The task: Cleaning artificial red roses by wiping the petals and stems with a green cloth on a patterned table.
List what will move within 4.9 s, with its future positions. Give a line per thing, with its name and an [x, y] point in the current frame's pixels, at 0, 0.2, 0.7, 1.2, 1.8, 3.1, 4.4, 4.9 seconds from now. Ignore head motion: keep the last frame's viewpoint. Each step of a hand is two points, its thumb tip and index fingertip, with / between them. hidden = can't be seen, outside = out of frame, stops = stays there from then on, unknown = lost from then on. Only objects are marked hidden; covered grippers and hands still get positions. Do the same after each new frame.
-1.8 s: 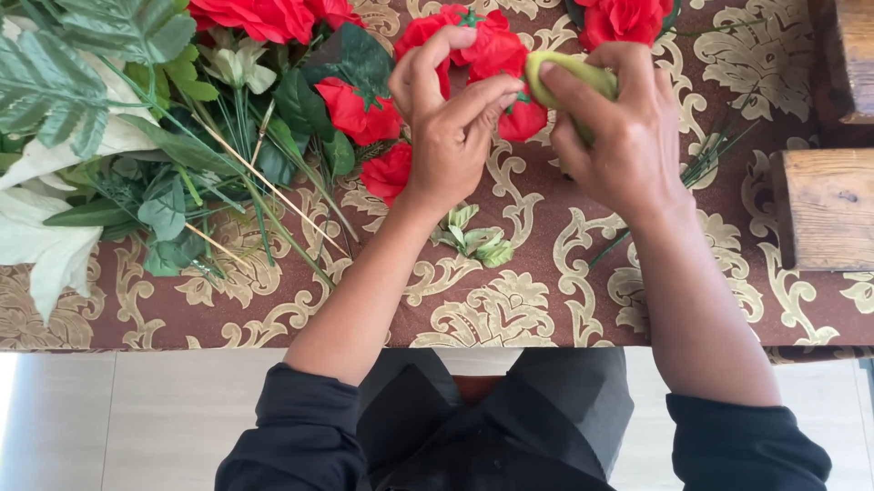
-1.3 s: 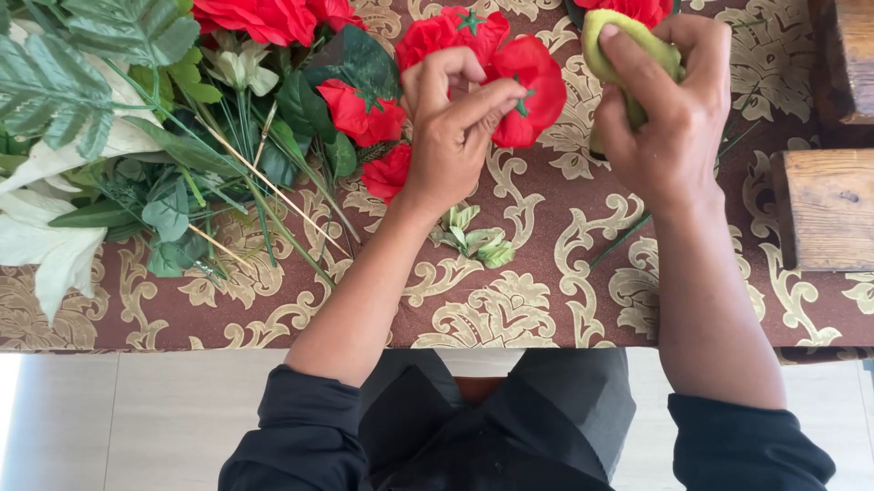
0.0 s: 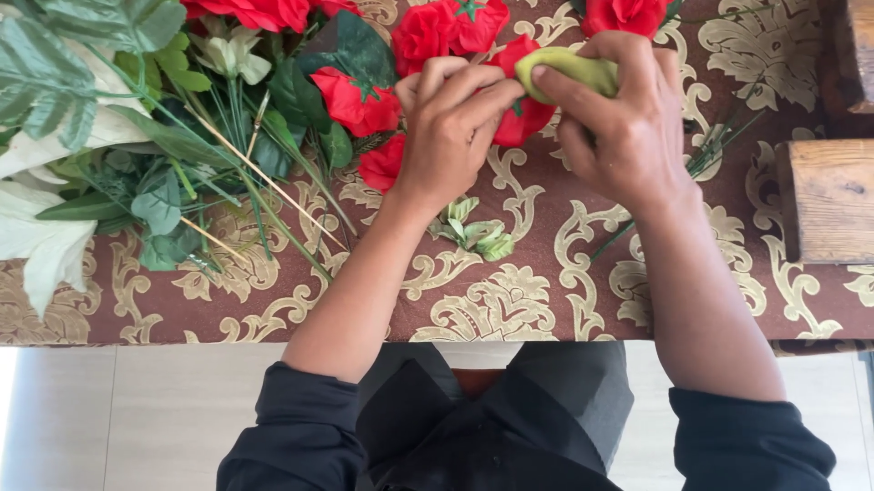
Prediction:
red artificial rose head: [516, 93] [519, 96] [521, 99] [521, 102] [526, 107] [510, 91] [488, 75] [486, 69]
yellow-green cloth: [571, 78] [576, 74] [586, 64] [603, 54] [589, 65] [563, 75] [570, 84] [580, 77]
left hand: [508, 99]/[523, 90] [519, 104]/[528, 98] [524, 111]/[533, 104] [516, 111]/[530, 105] [519, 109]/[536, 107] [508, 91]/[517, 83] [492, 74]/[485, 67] [483, 68]/[476, 68]
right hand: [573, 106]/[539, 70] [577, 100]/[545, 65] [582, 96]/[556, 52] [600, 83]/[572, 38] [592, 89]/[558, 55] [560, 106]/[532, 64] [570, 108]/[546, 76] [579, 103]/[556, 66]

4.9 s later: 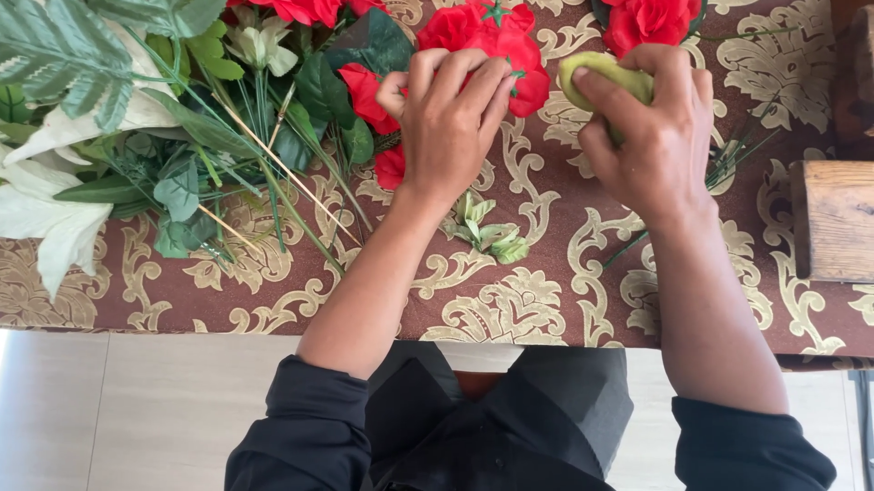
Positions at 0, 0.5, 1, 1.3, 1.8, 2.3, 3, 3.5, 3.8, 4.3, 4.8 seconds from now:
red artificial rose head: [513, 74] [514, 73] [512, 59] [517, 65] [509, 60] [511, 65] [502, 63] [501, 64] [514, 57] [509, 63] [489, 55]
yellow-green cloth: [605, 86] [602, 86] [559, 106] [586, 91] [565, 99] [603, 82] [567, 97] [595, 83] [574, 90] [611, 86] [568, 115]
left hand: [510, 73]/[503, 72] [506, 70]/[501, 72] [510, 73]/[505, 73] [507, 73]/[504, 76] [504, 67]/[498, 78] [505, 73]/[501, 77] [499, 75]/[494, 80] [496, 69]/[491, 76] [493, 65]/[493, 64] [476, 63]/[480, 70] [471, 68]/[464, 52]
right hand: [602, 112]/[582, 75] [594, 109]/[580, 69] [541, 131]/[536, 96] [581, 116]/[565, 78] [557, 126]/[543, 85] [593, 110]/[585, 62] [554, 130]/[546, 88] [584, 118]/[576, 72] [567, 117]/[557, 80] [602, 99]/[606, 50] [564, 133]/[548, 101]

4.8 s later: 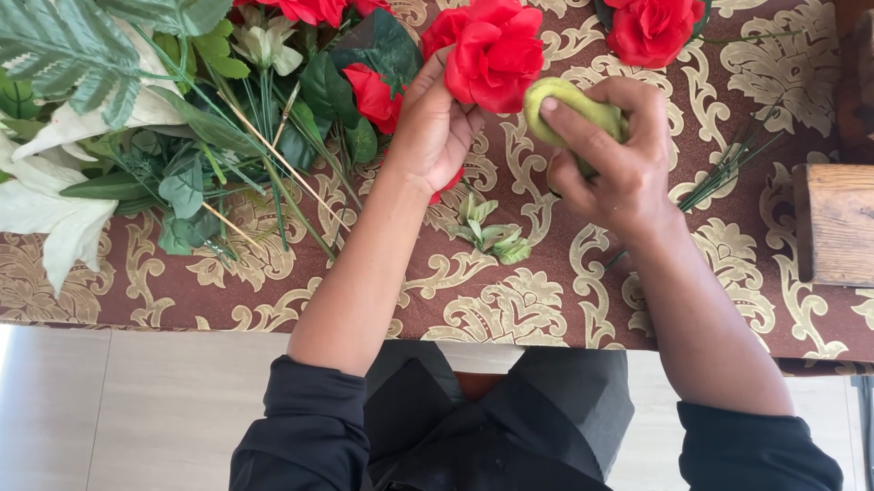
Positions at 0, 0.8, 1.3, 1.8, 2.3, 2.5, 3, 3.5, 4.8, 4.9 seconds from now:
yellow-green cloth: [574, 116] [582, 106] [607, 96] [583, 104] [609, 93] [571, 103] [572, 103] [585, 108] [600, 103] [597, 102]
left hand: [477, 68]/[470, 53] [491, 85]/[479, 51] [499, 90]/[496, 63] [498, 84]/[496, 76] [493, 80]/[493, 72] [493, 80]/[497, 77] [479, 71]/[485, 71] [493, 82]/[488, 54] [499, 88]/[496, 66] [500, 92]/[495, 62]
right hand: [569, 134]/[554, 102] [578, 129]/[564, 87] [605, 111]/[601, 64] [580, 121]/[571, 77] [601, 105]/[602, 59] [563, 125]/[556, 88] [566, 127]/[556, 86] [583, 126]/[567, 85] [599, 116]/[592, 70] [596, 119]/[587, 74]

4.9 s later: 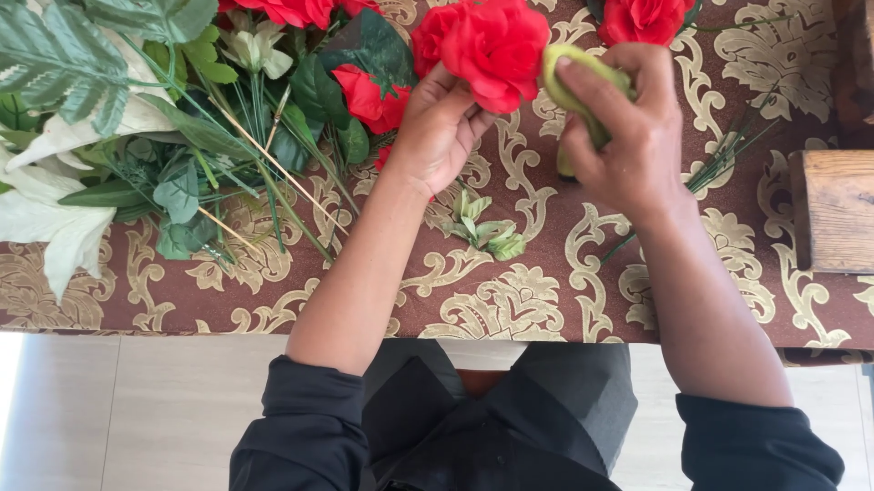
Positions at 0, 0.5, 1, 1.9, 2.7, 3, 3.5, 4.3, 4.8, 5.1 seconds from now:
red artificial rose head: [496, 53] [510, 69] [513, 79] [514, 78] [519, 80] [513, 81] [504, 80] [497, 61] [480, 54] [490, 48]
yellow-green cloth: [584, 94] [613, 81] [594, 87] [620, 76] [619, 77] [612, 80] [589, 91] [606, 78] [589, 78] [593, 82]
left hand: [489, 87]/[483, 58] [498, 94]/[496, 79] [506, 106]/[509, 93] [510, 115]/[511, 95] [508, 107]/[508, 100] [504, 98]/[512, 86] [507, 106]/[511, 86] [510, 95]/[504, 73] [471, 78]/[471, 90] [496, 86]/[489, 65]
right hand: [584, 111]/[572, 66] [611, 87]/[612, 39] [589, 103]/[578, 60] [618, 85]/[617, 36] [618, 83]/[615, 37] [606, 91]/[600, 41] [585, 99]/[582, 52] [580, 105]/[597, 63] [589, 112]/[586, 68] [589, 114]/[588, 71]

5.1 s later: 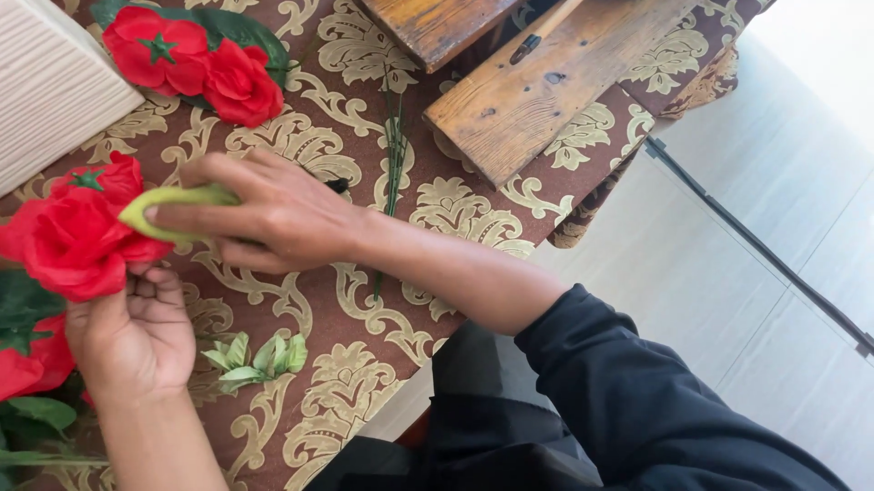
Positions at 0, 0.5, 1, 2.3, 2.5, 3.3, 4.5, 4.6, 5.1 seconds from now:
red artificial rose head: [79, 240] [62, 251] [80, 216] [100, 239] [91, 241] [82, 239] [68, 242] [58, 248] [78, 254]
yellow-green cloth: [178, 213] [178, 195] [192, 178] [175, 239] [179, 220] [164, 262] [178, 254] [178, 234] [174, 216]
left hand: [123, 261]/[101, 249] [103, 275]/[63, 249] [136, 253]/[99, 239] [98, 269]/[69, 264] [102, 272]/[56, 266] [80, 271]/[52, 266] [61, 277]/[37, 272] [46, 282]/[27, 277] [76, 275]/[56, 279]
right hand: [213, 229]/[152, 216] [215, 216]/[156, 199] [237, 203]/[171, 180] [204, 244]/[134, 239] [208, 226]/[142, 215] [197, 260]/[123, 265] [201, 262]/[143, 256] [205, 235]/[139, 224] [189, 214]/[126, 198]

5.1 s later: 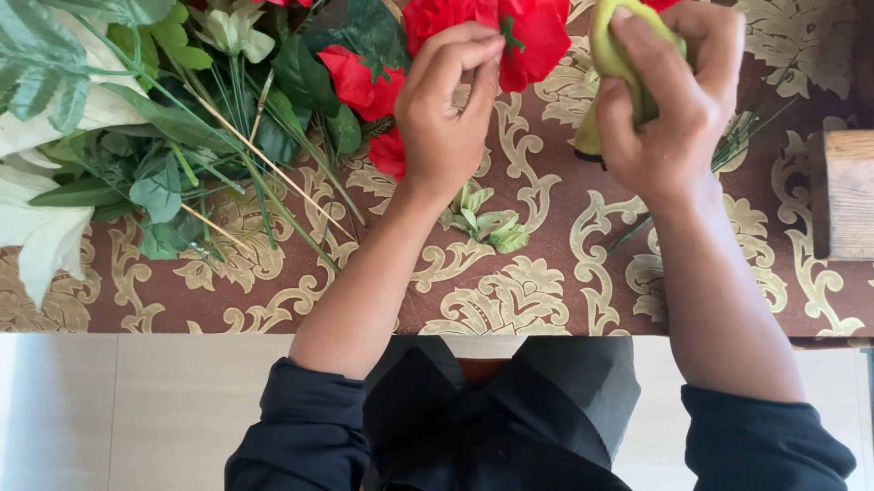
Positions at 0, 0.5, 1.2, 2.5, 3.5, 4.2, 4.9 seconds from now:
red artificial rose head: [524, 38] [536, 42] [557, 53] [554, 55] [519, 38] [504, 14] [499, 13]
yellow-green cloth: [625, 65] [642, 58] [654, 58] [616, 61] [608, 59] [631, 37] [617, 47]
left hand: [497, 54]/[498, 47] [504, 60]/[507, 58] [520, 73]/[528, 71] [519, 65]/[523, 36] [515, 80]/[512, 58] [508, 72]/[501, 62] [486, 57]/[486, 44]
right hand: [626, 73]/[626, 20] [636, 63]/[640, 14] [649, 65]/[644, 13] [612, 69]/[608, 13] [610, 68]/[615, 21] [627, 55]/[637, 4] [611, 60]/[613, 12]

